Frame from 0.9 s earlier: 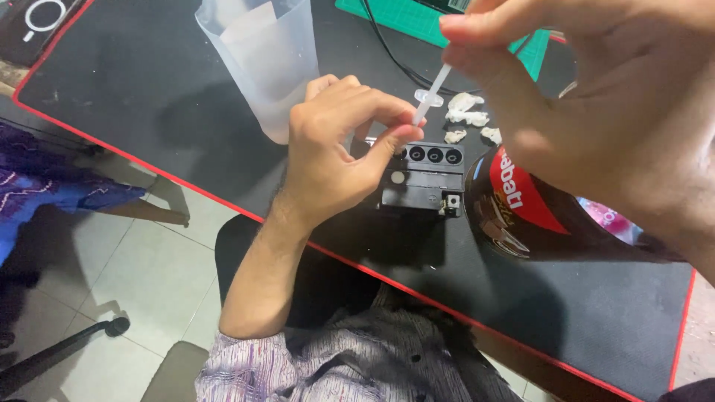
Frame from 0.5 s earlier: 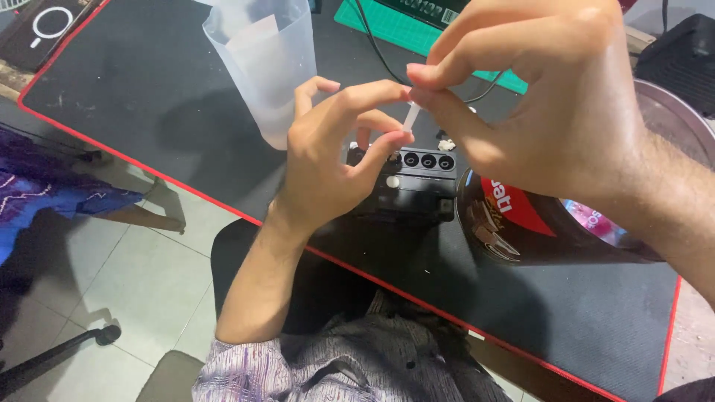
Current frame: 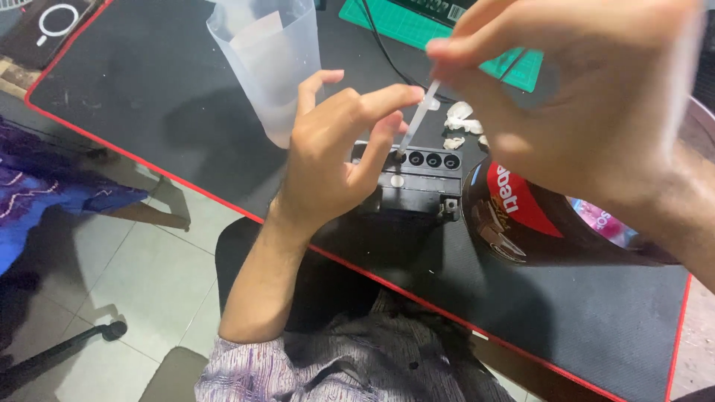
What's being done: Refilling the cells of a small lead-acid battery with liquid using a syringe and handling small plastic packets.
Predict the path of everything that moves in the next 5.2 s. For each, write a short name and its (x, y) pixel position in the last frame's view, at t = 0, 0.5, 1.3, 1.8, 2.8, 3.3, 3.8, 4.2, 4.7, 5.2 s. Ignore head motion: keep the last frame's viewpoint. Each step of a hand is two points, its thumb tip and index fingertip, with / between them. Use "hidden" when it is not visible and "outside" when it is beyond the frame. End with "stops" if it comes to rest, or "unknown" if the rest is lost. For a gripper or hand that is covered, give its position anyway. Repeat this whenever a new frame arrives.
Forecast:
left hand: (386, 112)/(414, 103) (396, 145)/(417, 102) (399, 146)/(417, 106) (405, 137)/(409, 95) (403, 142)/(413, 88) (405, 138)/(416, 133) (400, 138)/(412, 137) stops
right hand: (428, 41)/(449, 68) (435, 48)/(450, 79) (454, 52)/(454, 53) (460, 26)/(466, 51) (469, 41)/(501, 25) (466, 42)/(501, 22) (459, 53)/(484, 42) (455, 57)/(499, 9) (449, 50)/(479, 24) (460, 65)/(474, 1)

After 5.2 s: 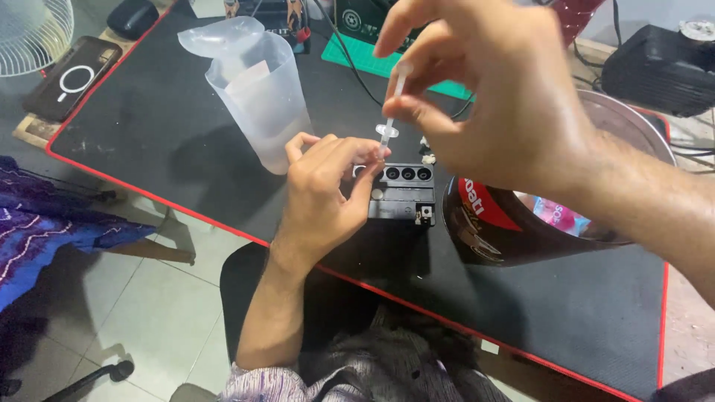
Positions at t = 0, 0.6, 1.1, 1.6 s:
clear plastic syringe: (388, 130) (386, 129) (389, 119) (687, 117)
left hand: (375, 160)/(383, 159) (374, 165)/(383, 160) (389, 153)/(396, 153) (587, 132)/(607, 150)
right hand: (401, 97)/(397, 53) (408, 75)/(421, 73) unknown

